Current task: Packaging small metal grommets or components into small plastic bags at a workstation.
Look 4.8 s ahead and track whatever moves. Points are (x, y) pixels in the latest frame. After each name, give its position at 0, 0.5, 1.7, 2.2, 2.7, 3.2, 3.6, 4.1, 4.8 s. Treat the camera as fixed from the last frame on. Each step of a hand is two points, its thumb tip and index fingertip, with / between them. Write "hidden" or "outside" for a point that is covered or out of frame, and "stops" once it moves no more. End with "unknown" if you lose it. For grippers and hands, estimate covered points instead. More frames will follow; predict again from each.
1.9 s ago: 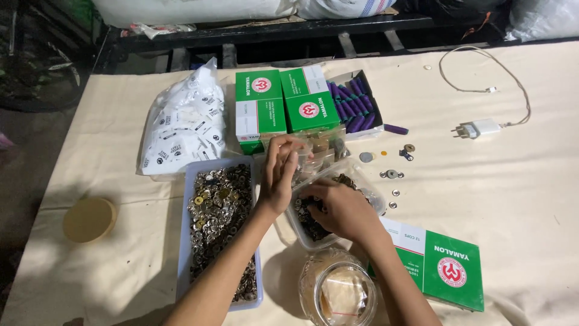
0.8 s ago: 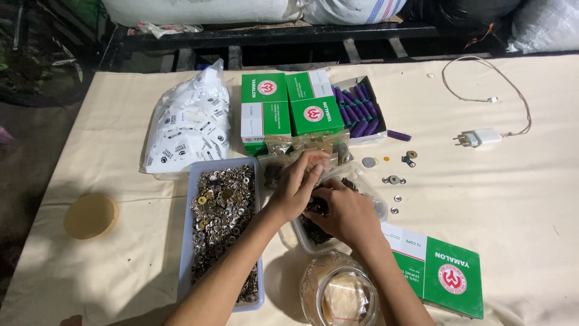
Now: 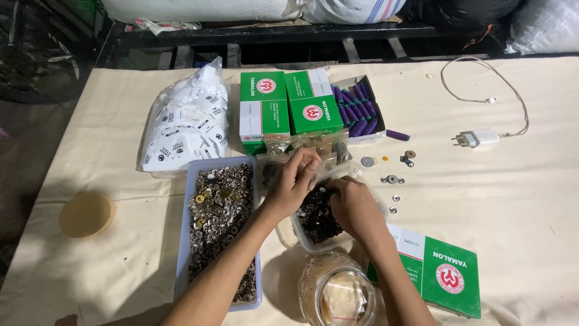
small clear zip bag: (309, 170) (313, 170) (310, 170) (309, 170) (312, 169) (310, 170) (312, 169) (314, 170) (323, 178)
left hand: (314, 161)/(319, 162) (314, 164)/(323, 160) (316, 173)/(322, 158) (313, 172)/(317, 155) (317, 173)/(319, 155) (318, 171)/(321, 153) (321, 173)/(323, 155) (313, 166)/(316, 149) (338, 188)/(335, 162)
right hand: (340, 195)/(329, 190) (315, 213)/(324, 187) (315, 193)/(315, 187) (315, 204)/(312, 200) (316, 199)/(320, 202) (314, 206)/(322, 211) (311, 214)/(318, 212) (332, 182)/(321, 188) (352, 179)/(336, 151)

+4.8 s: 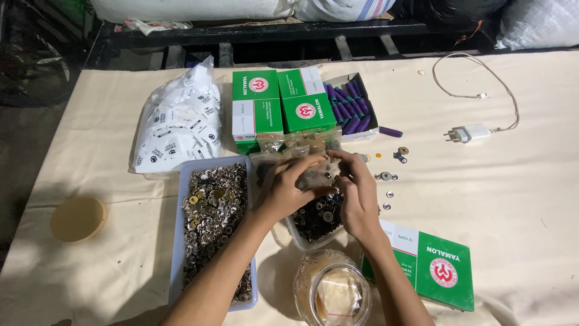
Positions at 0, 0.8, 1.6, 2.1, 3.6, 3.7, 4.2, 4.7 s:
small clear zip bag: (317, 176) (314, 174) (304, 165) (304, 172) (313, 170) (312, 168) (303, 166) (303, 165)
left hand: (332, 185)/(328, 159) (322, 183)/(323, 158) (319, 163)/(305, 163) (306, 160)/(299, 157) (321, 168)/(323, 156) (309, 156)/(318, 160) (316, 162)/(316, 159) (307, 157)/(310, 154)
right hand: (345, 175)/(328, 148) (328, 167)/(325, 166) (306, 212)/(309, 197) (321, 196)/(321, 190) (337, 161)/(327, 159) (353, 162)/(341, 157) (334, 189)/(335, 180) (339, 190)/(336, 189)

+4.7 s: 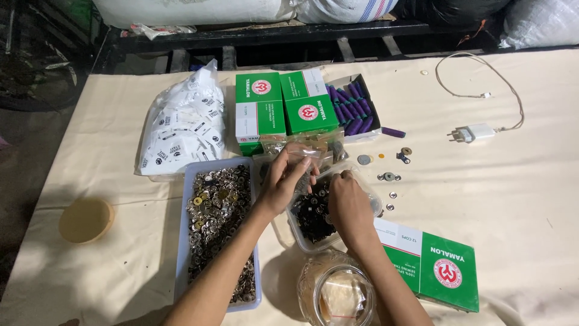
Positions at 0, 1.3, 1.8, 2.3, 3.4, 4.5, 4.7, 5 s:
small metal grommet: hidden hidden hidden hidden hidden hidden (320, 178) (337, 162)
left hand: (308, 159)/(312, 156) (317, 167)/(313, 155) (315, 165)/(311, 155) (296, 157)/(308, 153) (292, 150)/(306, 147) (302, 158)/(313, 155) (299, 156)/(312, 151) (305, 162)/(322, 158)
right hand: (342, 192)/(338, 190) (322, 194)/(322, 190) (319, 187)/(315, 181) (325, 171)/(320, 165) (344, 166)/(334, 162) (314, 193)/(313, 190) (319, 181)/(319, 178) (340, 163)/(341, 159)

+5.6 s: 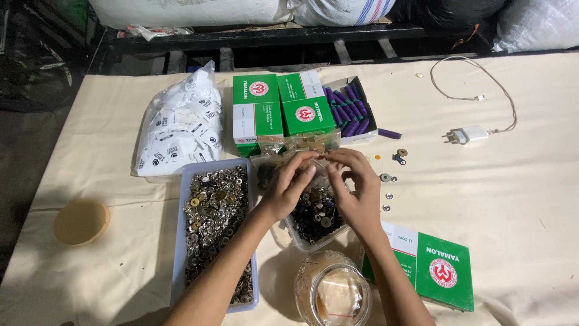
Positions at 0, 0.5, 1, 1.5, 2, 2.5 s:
small clear zip bag: (315, 173) (300, 166) (301, 167) (316, 173) (316, 176) (314, 179)
small metal grommet: hidden hidden hidden (333, 158) (322, 167) hidden
left hand: (311, 165)/(321, 155) (308, 159)/(312, 156) (291, 157)/(308, 156) (327, 173)/(324, 156) (320, 172)/(321, 163) (311, 161)/(323, 158)
right hand: (329, 163)/(326, 157) (331, 195)/(331, 191) (321, 193)/(322, 192) (339, 163)/(338, 153) (327, 168)/(323, 164) (324, 172)/(312, 171)

